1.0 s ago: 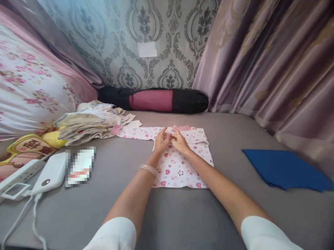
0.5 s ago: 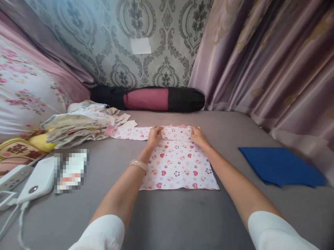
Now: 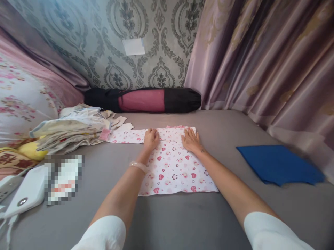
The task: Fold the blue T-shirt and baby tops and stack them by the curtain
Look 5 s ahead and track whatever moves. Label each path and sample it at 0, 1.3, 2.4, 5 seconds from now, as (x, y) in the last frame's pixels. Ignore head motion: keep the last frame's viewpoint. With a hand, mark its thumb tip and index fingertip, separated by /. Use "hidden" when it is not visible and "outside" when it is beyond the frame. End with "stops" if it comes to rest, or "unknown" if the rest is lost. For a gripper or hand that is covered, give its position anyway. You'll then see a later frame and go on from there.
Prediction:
left hand: (157, 133)/(159, 132) (165, 136)/(163, 131) (161, 134)/(160, 130) unknown
right hand: (182, 136)/(185, 130) (187, 130)/(194, 127) (165, 134)/(166, 127) (148, 139)/(150, 132)

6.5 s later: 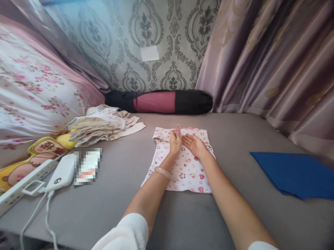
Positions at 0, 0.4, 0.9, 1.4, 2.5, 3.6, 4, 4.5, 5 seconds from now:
left hand: (176, 132)/(178, 132) (184, 137)/(184, 133) (168, 138)/(172, 132) (166, 141)/(170, 135) (179, 137)/(181, 132) (171, 135)/(168, 130) (170, 138)/(165, 130) (161, 155)/(154, 144) (153, 173)/(148, 169)
right hand: (192, 134)/(186, 134) (187, 136)/(189, 131) (196, 133)/(196, 129) (204, 136)/(201, 133) (182, 138)/(182, 131) (192, 137)/(197, 131) (197, 138)/(199, 133) (209, 156)/(211, 148) (220, 182)/(219, 179)

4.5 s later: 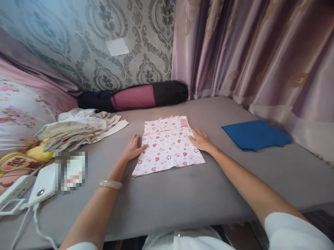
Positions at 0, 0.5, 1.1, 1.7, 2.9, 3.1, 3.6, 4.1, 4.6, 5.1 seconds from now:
white baby top with pink heart print: (168, 143) (168, 143) (167, 144) (168, 147) (169, 136) stops
left hand: (148, 145)/(140, 136) (142, 161)/(138, 159) (141, 164)/(136, 165) (133, 168)/(133, 166) (142, 129)/(144, 130) (144, 127)/(145, 128) (145, 125)/(145, 125) (152, 126)/(146, 122) (166, 132)/(165, 126) (167, 133)/(163, 127)
right hand: (190, 136)/(192, 130) (199, 154)/(199, 152) (199, 154)/(203, 156) (207, 156)/(205, 155) (194, 125)/(192, 124) (190, 123)/(189, 121) (189, 120)/(187, 120) (186, 122)/(185, 119) (169, 132)/(167, 126) (170, 132)/(171, 125)

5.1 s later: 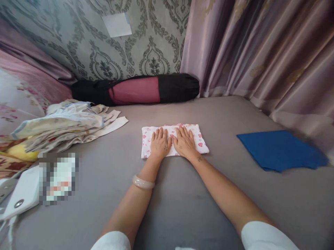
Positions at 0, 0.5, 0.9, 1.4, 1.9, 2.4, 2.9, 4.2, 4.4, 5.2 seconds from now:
left hand: (171, 138)/(167, 130) (162, 136)/(154, 129) (156, 135)/(149, 129) (172, 138)/(168, 129) (171, 138)/(168, 130) (170, 137)/(168, 130) (169, 137)/(166, 130) (159, 135)/(155, 130) (155, 131)/(156, 132) (153, 133)/(156, 130)
right hand: (175, 137)/(176, 128) (184, 134)/(189, 126) (191, 132)/(197, 126) (174, 139)/(173, 129) (174, 138)/(173, 130) (172, 137)/(171, 129) (175, 137)/(175, 129) (187, 132)/(191, 127) (192, 128)/(191, 130) (194, 128)/(192, 125)

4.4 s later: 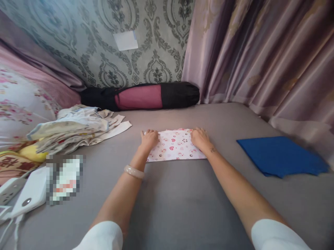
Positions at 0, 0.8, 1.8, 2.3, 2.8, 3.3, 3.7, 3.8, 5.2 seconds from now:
white baby top with pink heart print: (175, 144) (175, 145) (179, 138) (176, 148) stops
left hand: (157, 135)/(158, 137) (155, 138)/(158, 134) (151, 140)/(156, 138) (148, 157)/(157, 152) (162, 151)/(164, 146) (175, 142)/(175, 135) (174, 141)/(172, 135) (174, 141)/(171, 135) (158, 139)/(154, 135)
right hand: (192, 133)/(192, 135) (194, 133)/(192, 130) (207, 137)/(200, 136) (207, 156)/(198, 154) (198, 150)/(190, 148) (177, 144)/(175, 136) (178, 142)/(178, 135) (178, 142)/(179, 134) (193, 137)/(196, 133)

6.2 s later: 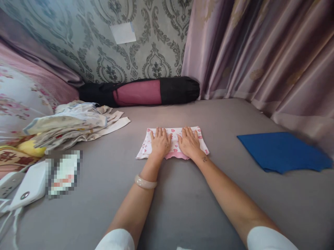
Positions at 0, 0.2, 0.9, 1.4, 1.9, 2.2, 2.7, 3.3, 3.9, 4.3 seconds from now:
left hand: (170, 135)/(164, 129) (173, 138)/(167, 131) (153, 129)/(155, 129) (139, 128)/(140, 127) (132, 129)/(133, 128) (131, 129)/(132, 129) (130, 129)/(130, 128) (125, 128)/(126, 128) (140, 125)/(141, 126) (146, 126)/(148, 126)

